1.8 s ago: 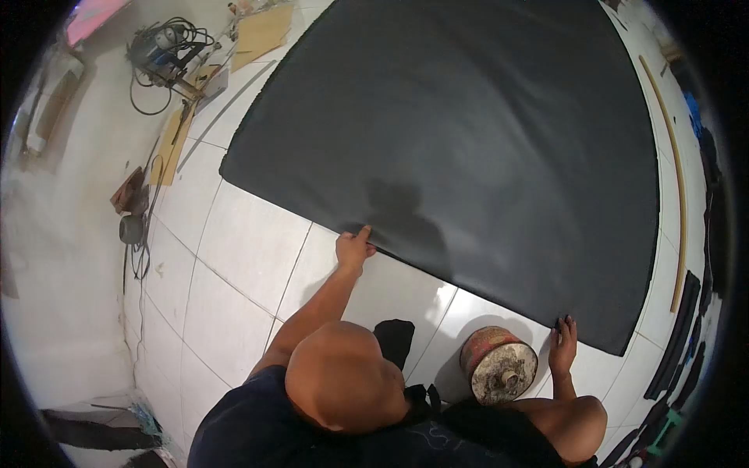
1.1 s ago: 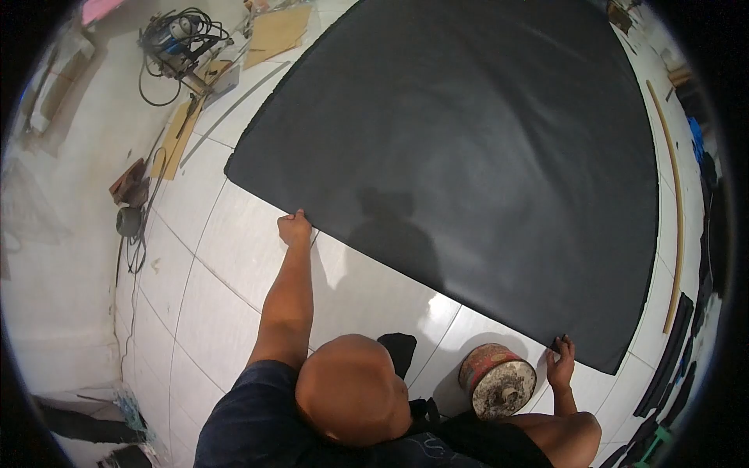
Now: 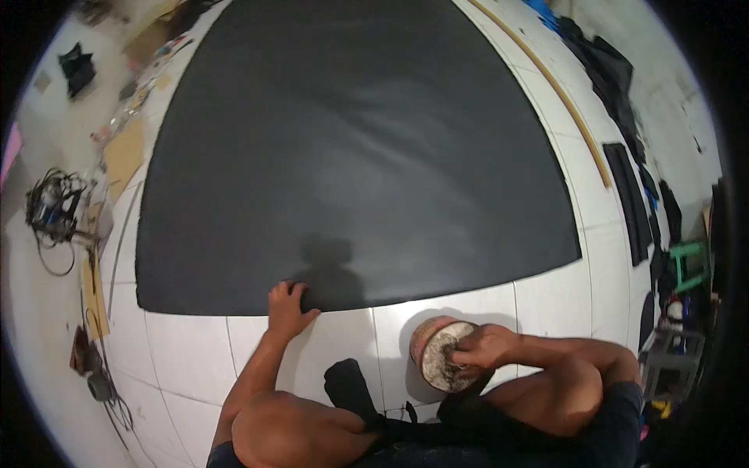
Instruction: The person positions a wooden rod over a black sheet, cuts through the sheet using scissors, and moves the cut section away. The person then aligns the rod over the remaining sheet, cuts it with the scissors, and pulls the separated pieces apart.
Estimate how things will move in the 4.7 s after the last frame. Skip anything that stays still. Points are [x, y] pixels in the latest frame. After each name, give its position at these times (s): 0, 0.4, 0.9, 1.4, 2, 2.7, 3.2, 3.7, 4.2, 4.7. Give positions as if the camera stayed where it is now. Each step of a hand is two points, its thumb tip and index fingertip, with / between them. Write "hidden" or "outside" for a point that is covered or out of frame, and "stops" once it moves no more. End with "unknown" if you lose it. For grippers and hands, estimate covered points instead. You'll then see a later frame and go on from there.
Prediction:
round rusty tin can: [445, 353] [463, 317] [465, 242] stops
left hand: [317, 313]/[305, 284] [317, 312]/[309, 275] [320, 315]/[308, 277] [397, 254]/[370, 234] outside/[130, 426] [675, 140]/[657, 150] unknown
right hand: [461, 377]/[456, 356] [475, 319]/[489, 311] [476, 233]/[488, 229] [498, 248]/[501, 221] [639, 442]/[632, 449] [711, 210]/[709, 215] [694, 156]/[695, 161] [648, 51]/[648, 54] outside outside

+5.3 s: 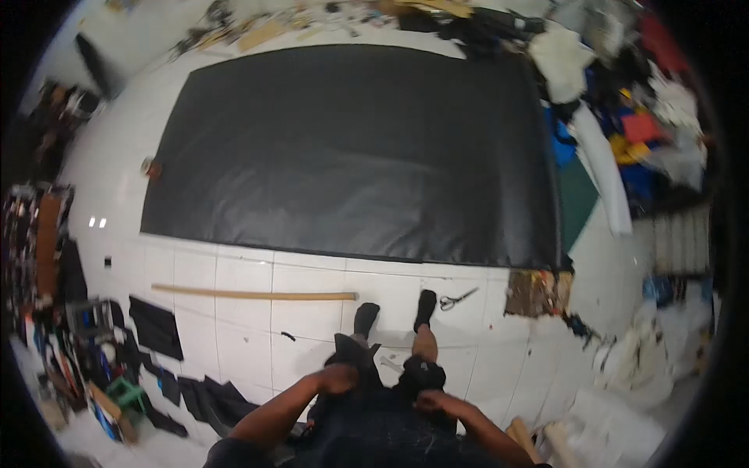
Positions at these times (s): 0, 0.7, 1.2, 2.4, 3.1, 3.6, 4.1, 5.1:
long wooden rod: [252, 294] [281, 295] [305, 282] [379, 211] [436, 186] [324, 238] [308, 287] [305, 304]
left hand: [351, 392]/[351, 389] [317, 294]/[303, 301] [336, 279]/[338, 278] [335, 257]/[318, 251] [326, 254]/[310, 253] [330, 258]/[317, 258] [311, 279]/[302, 287] [389, 275]/[395, 262]
right hand: [419, 409]/[418, 406] [407, 268]/[408, 263] [399, 276]/[395, 261] [442, 257]/[445, 247] [451, 239]/[457, 237] [400, 267]/[399, 254] [410, 255]/[412, 241] [430, 251]/[433, 245]

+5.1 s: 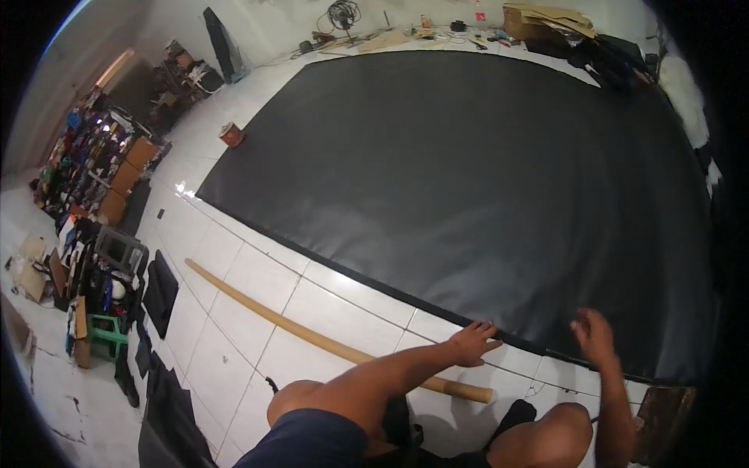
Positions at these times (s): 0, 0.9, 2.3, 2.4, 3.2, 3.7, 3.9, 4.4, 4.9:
large black scissors: hidden [575, 425] [569, 375] [568, 375] [525, 383] [535, 370] [538, 362] [544, 341] [552, 320]
large black sheet: [451, 187] [451, 187] [598, 276] [599, 275] [607, 267] [612, 258] stops
left hand: [481, 361]/[500, 340] [525, 352]/[534, 339] [542, 353]/[544, 348] [542, 352]/[544, 348] [543, 352]/[544, 350] [534, 364]/[544, 349] [530, 370]/[540, 348] [525, 371]/[538, 350] [524, 371]/[538, 351]
right hand: [575, 329]/[581, 316] [536, 451]/[529, 453] [571, 412]/[569, 407] [571, 448]/[562, 448] [525, 392]/[517, 402] [536, 377]/[530, 393] [541, 366]/[533, 383] [546, 349]/[538, 363] [552, 327]/[547, 346]

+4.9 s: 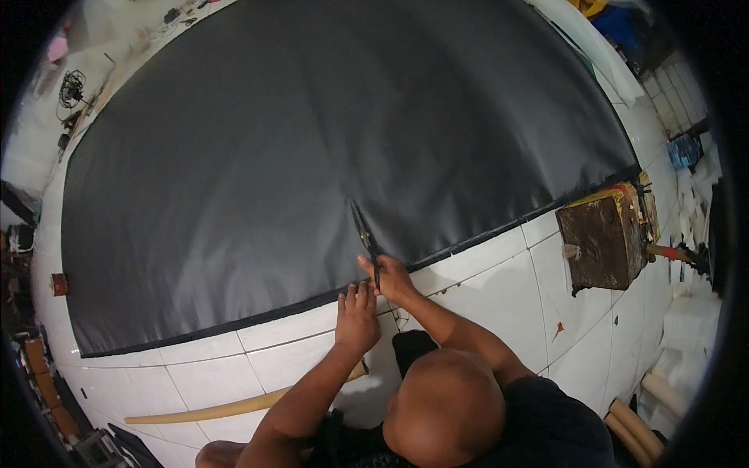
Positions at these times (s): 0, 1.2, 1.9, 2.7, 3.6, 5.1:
large black scissors: [366, 240] [357, 213] [343, 181] [321, 121] [307, 79] [304, 65]
left hand: [371, 315]/[370, 286] [388, 315]/[380, 275] [384, 313]/[380, 276] [382, 312]/[380, 277] [379, 278]/[366, 245] [328, 141]/[307, 125]
right hand: [360, 258]/[374, 276] [351, 227]/[364, 249] [335, 195]/[349, 214] [313, 130]/[326, 150] [296, 84]/[307, 99] [298, 70]/[307, 82]

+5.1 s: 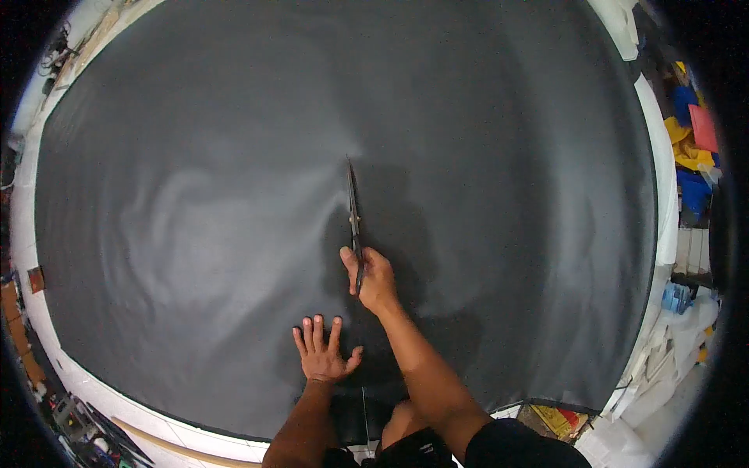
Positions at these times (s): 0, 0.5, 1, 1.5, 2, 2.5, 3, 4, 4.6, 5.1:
large black scissors: [356, 226] [340, 158] [323, 104] [328, 70] [328, 30] outside outside outside outside outside
left hand: [358, 347]/[337, 320] [358, 348]/[337, 320] [359, 352]/[336, 324] [360, 351]/[337, 323] [299, 109]/[280, 95] stops
right hand: [343, 247]/[352, 269] [336, 201]/[349, 229] [331, 170]/[343, 201] [322, 100]/[336, 130] [326, 97]/[337, 125] [330, 87]/[330, 118] [332, 69]/[337, 95] outside/[329, 5] outside outside

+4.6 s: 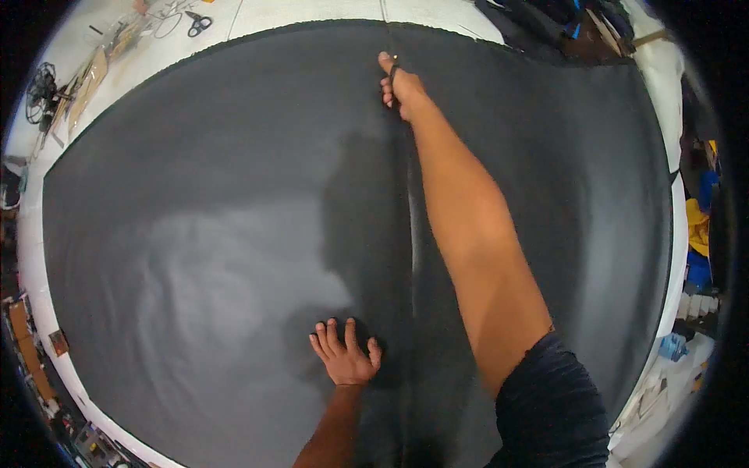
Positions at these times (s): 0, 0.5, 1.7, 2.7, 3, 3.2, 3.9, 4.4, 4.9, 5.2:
large black scissors: [393, 63] [401, 57] outside hidden hidden hidden hidden outside hidden hidden
black sheet section: hidden [525, 313] [525, 313] [525, 313] [525, 313] [525, 313] [506, 464] outside hidden hidden
left hand: [370, 339]/[348, 321] [369, 339]/[347, 321] outside outside outside outside outside outside unknown
right hand: [379, 57]/[381, 83] [395, 62]/[384, 85] [479, 443]/[498, 430] outside outside outside outside outside unknown

